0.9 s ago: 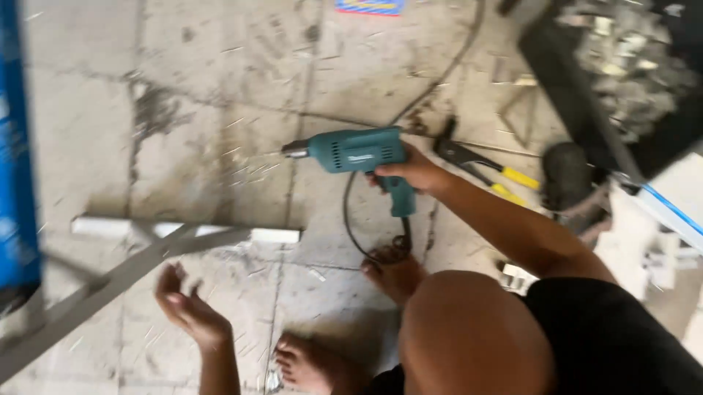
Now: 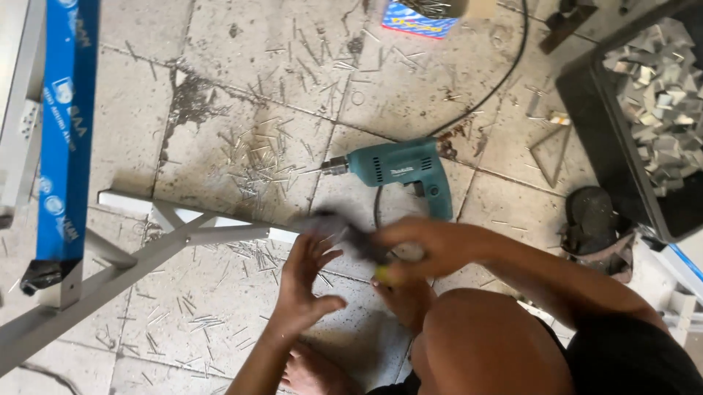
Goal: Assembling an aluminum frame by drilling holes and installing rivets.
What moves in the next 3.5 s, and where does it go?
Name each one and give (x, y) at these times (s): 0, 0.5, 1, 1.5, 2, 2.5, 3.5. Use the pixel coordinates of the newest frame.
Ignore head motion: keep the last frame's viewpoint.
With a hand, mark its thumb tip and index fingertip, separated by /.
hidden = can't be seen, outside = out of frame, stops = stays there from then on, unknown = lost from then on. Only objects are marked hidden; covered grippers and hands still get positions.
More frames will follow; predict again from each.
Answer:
black rivet gun with yellow handles: (360, 245) (305, 316) (300, 312) (303, 310) (299, 321) (333, 358) (323, 353)
small silver rivet: hidden hidden hidden (287, 304) (283, 309) (277, 329) (282, 313)
left hand: (339, 297)/(324, 231) (352, 319)/(327, 300) (341, 306)/(316, 284) (340, 304)/(316, 285) (340, 310)/(315, 294) (339, 365)/(321, 359) (328, 360)/(308, 355)
right hand: (395, 265)/(376, 256) (386, 119)/(378, 116) (371, 280)/(379, 277) (282, 300)/(272, 307) (277, 299)/(270, 307) (275, 323)/(273, 331) (269, 303)/(269, 308)

